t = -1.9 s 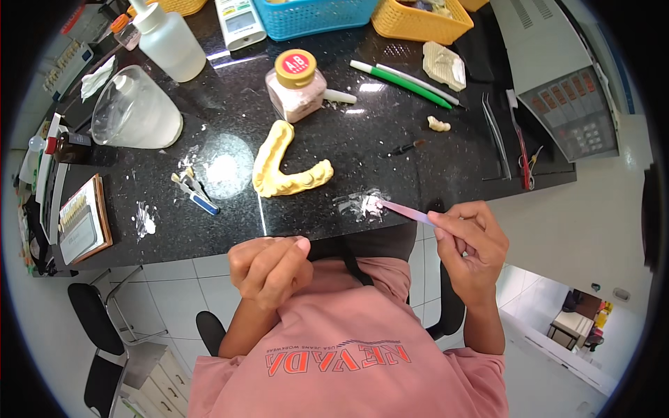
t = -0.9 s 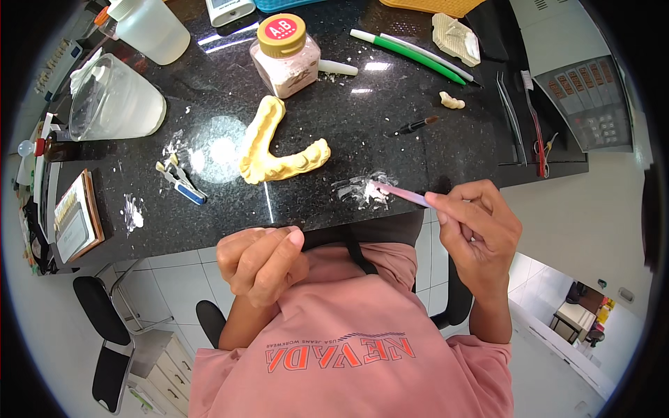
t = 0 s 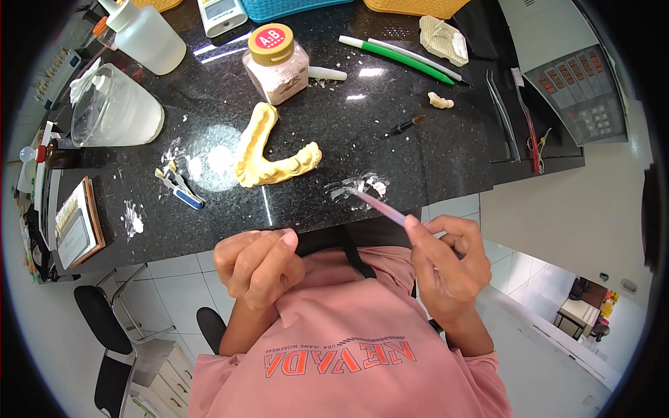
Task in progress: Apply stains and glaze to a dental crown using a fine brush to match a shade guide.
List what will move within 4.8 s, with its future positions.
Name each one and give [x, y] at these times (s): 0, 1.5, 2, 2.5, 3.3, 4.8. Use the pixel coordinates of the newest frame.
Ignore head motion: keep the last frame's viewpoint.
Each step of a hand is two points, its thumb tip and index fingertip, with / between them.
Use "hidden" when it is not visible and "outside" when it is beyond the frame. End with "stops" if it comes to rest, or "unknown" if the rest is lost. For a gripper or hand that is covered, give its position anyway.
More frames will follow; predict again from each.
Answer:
pink-purple plastic spatula: [392, 213] [492, 193] [107, 74] [89, 32] [424, 190] [428, 202]
left hand: [274, 231]/[290, 232] [298, 227]/[307, 226] [313, 228]/[315, 221] [294, 230]/[310, 229] [278, 228]/[293, 230] [268, 235]/[289, 236]
right hand: [417, 236]/[412, 217] [488, 204]/[498, 189] [131, 22]/[115, 31] outside [449, 202]/[436, 180] [448, 220]/[444, 199]

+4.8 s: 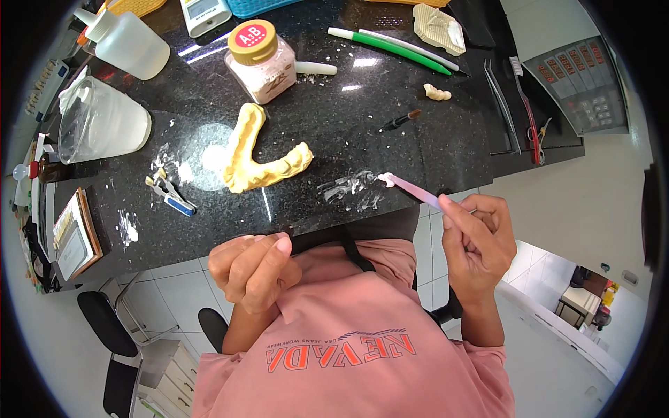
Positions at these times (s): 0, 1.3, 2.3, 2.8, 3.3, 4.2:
pink-purple plastic spatula: [426, 198] [403, 211] [429, 202] [437, 197] [423, 204] [424, 205]
right hand: [447, 215]/[443, 194] [435, 226]/[428, 205] [445, 223]/[441, 204] [451, 217]/[450, 196] [443, 216]/[437, 195] [442, 219]/[438, 200]

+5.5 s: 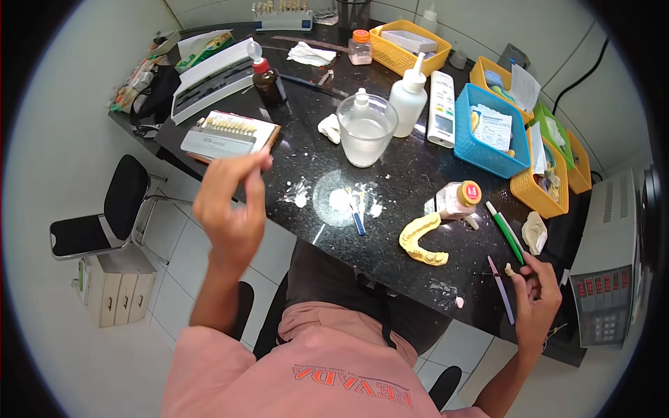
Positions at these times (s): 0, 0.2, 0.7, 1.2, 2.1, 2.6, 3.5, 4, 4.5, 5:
dark blue brush handle: [300, 82] [317, 79] [373, 76] [455, 84] [497, 247] [450, 268] [469, 278] [465, 248] [467, 236] [420, 72]
black brush head with brown bristles: [485, 274] [485, 274] [485, 274] [485, 274] [485, 274] [485, 274] [501, 256] [476, 219] [405, 137] [376, 112]
thin dark tool tip: hidden hidden hidden [490, 66] [598, 189] hidden hidden hidden hidden hidden
left hand: [258, 160]/[269, 143] [292, 93]/[305, 82] [319, 68]/[320, 63] [432, 92]/[437, 91] [490, 231]/[489, 263] [429, 266]/[439, 281] [456, 277]/[462, 256] [460, 243]/[477, 238] [431, 182]/[465, 177] [368, 260]/[396, 255]
right hand: [516, 275]/[527, 253] [531, 272]/[538, 255] [549, 294]/[556, 281] [584, 264]/[579, 224] [581, 185]/[566, 184] [498, 201]/[503, 196] [493, 262]/[481, 259] [476, 286]/[470, 274] [442, 233]/[449, 200] [394, 84]/[405, 88]

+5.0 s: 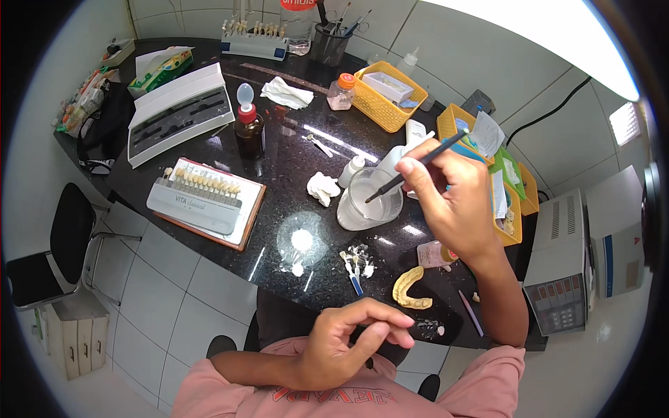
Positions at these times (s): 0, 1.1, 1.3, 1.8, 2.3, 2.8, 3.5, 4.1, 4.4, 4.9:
dark blue brush handle: [431, 156] [506, 214] [477, 285] [391, 303] [357, 276] [364, 274] [433, 173] [408, 301] [374, 281] [380, 288]
black brush head with brown bristles: [384, 190] [423, 174] [412, 216] [344, 243] [311, 223] [317, 221] [380, 198] [346, 240] [317, 236] [326, 243]
crumpled white tissue: [323, 188] [323, 188] [323, 188] [311, 210] [308, 210] [306, 210] [310, 214] [314, 217] [317, 217] [321, 217]
left hand: [383, 325]/[406, 317] [314, 195]/[316, 175] [307, 186]/[317, 164] [306, 214]/[314, 194] [309, 224]/[308, 195] [311, 226]/[306, 195] [302, 234]/[314, 186] [309, 229]/[314, 198] [312, 232]/[316, 199] [314, 231]/[317, 199]
right hand: [405, 165]/[410, 165] [479, 204]/[484, 199] [444, 265]/[468, 256] [373, 287]/[367, 273] [339, 259]/[341, 250] [352, 260]/[345, 245] [401, 186]/[405, 179] [378, 278]/[390, 269] [346, 266]/[350, 258] [362, 273]/[356, 263]

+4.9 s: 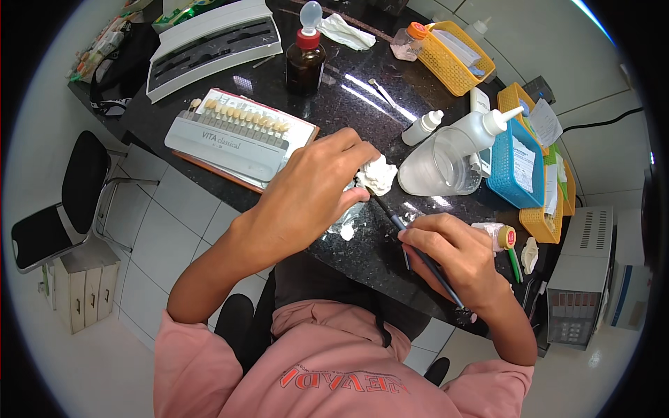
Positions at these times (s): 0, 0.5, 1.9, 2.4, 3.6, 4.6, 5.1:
dark blue brush handle: [433, 268] [526, 288] [522, 337] [527, 341] [430, 323] [347, 127] [260, 91]
black brush head with brown bristles: [383, 207] [458, 250] [474, 309] [494, 317] [382, 267] [256, 118] [210, 116]
VITA shade guide stacked with brown notebook: [237, 140] [237, 140] [237, 140] [237, 140] [237, 140] [145, 58] [128, 65]
left hand: [365, 191]/[375, 154] [393, 238]/[407, 184] [454, 312]/[477, 287] [407, 333]/[419, 322] [219, 231]/[217, 180] [142, 101]/[157, 19] [140, 108]/[151, 28]
right hand: [414, 246]/[413, 235] [509, 278]/[509, 264] [495, 335]/[508, 328] [514, 346]/[521, 326] [404, 319]/[412, 303] [293, 124]/[305, 106] [225, 115]/[223, 100]

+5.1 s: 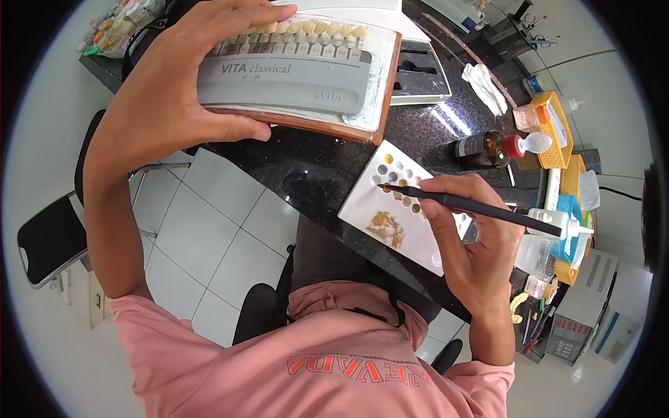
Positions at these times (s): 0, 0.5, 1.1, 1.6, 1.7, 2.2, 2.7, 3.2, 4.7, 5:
dark blue brush handle: [491, 212] [504, 242] [541, 349] [529, 350] [528, 350] [526, 352] [524, 352] [522, 355] [580, 251] [583, 265]
black brush head with brown bristles: [403, 190] [411, 197] [522, 304] [513, 315] [512, 315] [504, 335] [508, 332] [504, 336] [547, 255] [550, 260]
VITA shade guide stacked with brown notebook: [293, 76] [293, 96] [437, 230] [435, 230] [448, 234] stops
left hand: [284, 147]/[301, 4] [243, 151]/[294, 27] [366, 248]/[437, 167] [361, 248]/[420, 159] [375, 253]/[435, 166] [493, 334]/[512, 328] [494, 340]/[515, 321] [495, 335]/[508, 321] [477, 335]/[482, 330] [490, 318]/[499, 309]
right hand: [426, 198]/[431, 184] [440, 214]/[449, 199] [538, 340]/[534, 323] [524, 341]/[523, 327] [524, 342]/[522, 328] [523, 350]/[520, 337] [517, 351]/[519, 342] [515, 357]/[516, 347] [558, 250]/[563, 246] [560, 259]/[566, 257]

